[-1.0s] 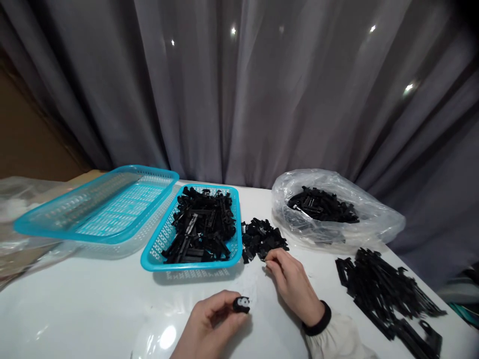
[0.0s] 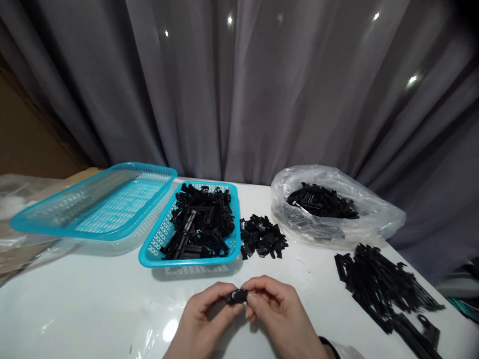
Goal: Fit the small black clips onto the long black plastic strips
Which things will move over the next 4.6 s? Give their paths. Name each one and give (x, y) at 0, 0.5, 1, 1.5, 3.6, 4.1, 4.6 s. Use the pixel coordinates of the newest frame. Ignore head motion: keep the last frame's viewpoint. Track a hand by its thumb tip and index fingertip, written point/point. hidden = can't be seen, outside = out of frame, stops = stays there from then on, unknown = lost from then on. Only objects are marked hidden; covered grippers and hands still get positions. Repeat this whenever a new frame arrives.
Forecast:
long black plastic strip: (236, 298) (236, 303) (241, 317) (244, 286) hidden hidden hidden
small black clip: (240, 295) (239, 301) (242, 315) (243, 301) hidden hidden hidden
clear plastic bag of black parts: (332, 205) (332, 205) (332, 205) (332, 205) (332, 205) (322, 200) (319, 199)
left hand: (242, 301)/(244, 304) (242, 304)/(244, 312) (245, 315)/(254, 325) (244, 304)/(241, 316) (268, 242)/(268, 225) (280, 163)/(278, 168) (285, 156)/(288, 161)
right hand: (246, 294)/(240, 294) (243, 310)/(240, 300) (245, 326)/(248, 311) (248, 305)/(251, 303) (297, 203)/(290, 191) (309, 199)/(301, 186) (316, 193)/(306, 181)

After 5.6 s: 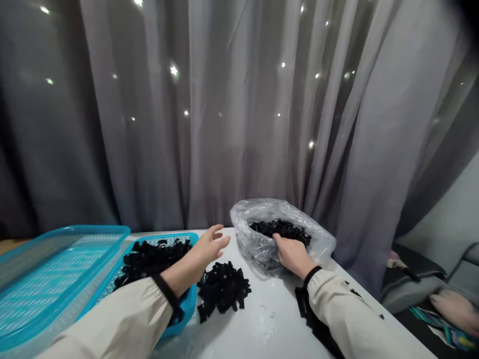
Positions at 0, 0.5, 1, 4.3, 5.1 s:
right hand: (279, 253)/(273, 240) (250, 325)/(241, 322) (174, 314)/(169, 316) (223, 352)/outside outside

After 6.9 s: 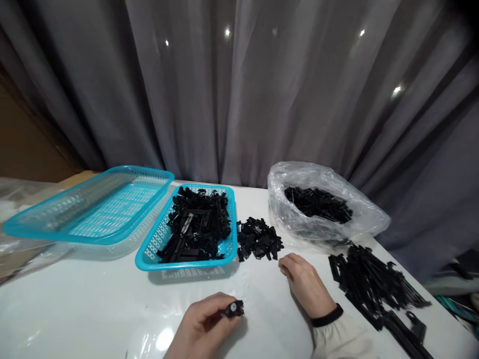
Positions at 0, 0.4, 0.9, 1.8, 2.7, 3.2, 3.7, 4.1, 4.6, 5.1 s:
small white gear: (233, 308) (233, 308) (233, 306) (233, 304) (228, 303) (227, 300) (228, 303) (226, 304) hidden hidden
small white gear: hidden hidden (243, 304) hidden (234, 302) (233, 299) (234, 302) hidden hidden hidden
small black clip: hidden hidden hidden hidden (268, 255) (274, 251) (248, 293) (237, 302) (234, 307) (234, 312)
left hand: (241, 313)/(239, 325) (241, 313)/(238, 326) (241, 314)/(242, 320) (242, 316)/(240, 331) (240, 306)/(237, 322) (240, 304)/(237, 317) (238, 309)/(237, 320) (240, 309)/(243, 309) (240, 309)/(248, 302) (236, 313)/(244, 322)
right hand: (289, 267)/(280, 272) (292, 266)/(277, 264) (253, 301)/(234, 301) (249, 307)/(231, 302) (274, 254)/(265, 250) (281, 254)/(271, 247) (258, 294)/(245, 292) (244, 307)/(241, 285) (245, 315)/(239, 286) (241, 322)/(236, 294)

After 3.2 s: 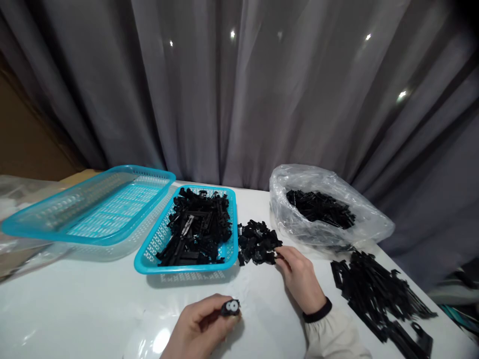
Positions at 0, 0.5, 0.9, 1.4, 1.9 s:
long black plastic strip: (231, 308) (231, 312) (232, 313) (233, 316) (234, 322)
small black clip: (276, 255) (250, 300) (238, 309) (236, 314) (236, 320)
left hand: (242, 312)/(238, 325) (239, 316)/(238, 328) (241, 317)/(245, 317) (241, 317)/(250, 309) (237, 321)/(245, 331)
right hand: (283, 258)/(273, 251) (260, 301)/(247, 299) (246, 315)/(243, 291) (246, 323)/(241, 292) (242, 330)/(238, 301)

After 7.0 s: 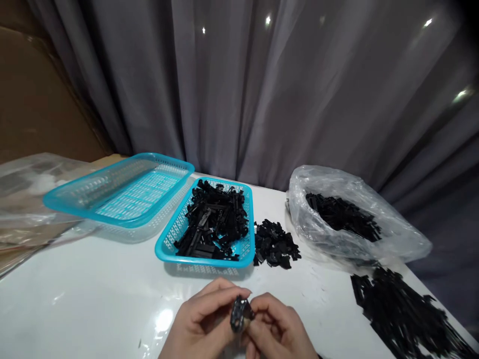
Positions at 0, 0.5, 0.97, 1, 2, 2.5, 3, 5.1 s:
long black plastic strip: (240, 315) (244, 318) (239, 315) (238, 309) (245, 309) (250, 317) (249, 321) hidden

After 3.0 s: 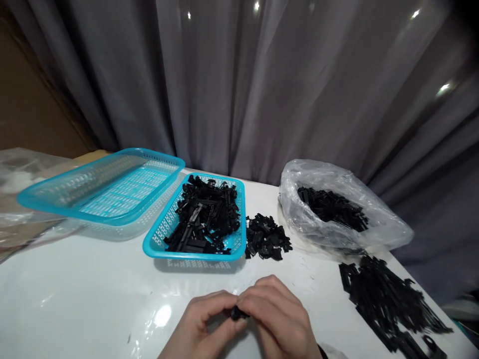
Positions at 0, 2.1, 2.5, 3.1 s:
right hand: (254, 310)/(240, 313) (300, 275)/(294, 276) (262, 304)/(248, 308) (257, 310)/(241, 313)

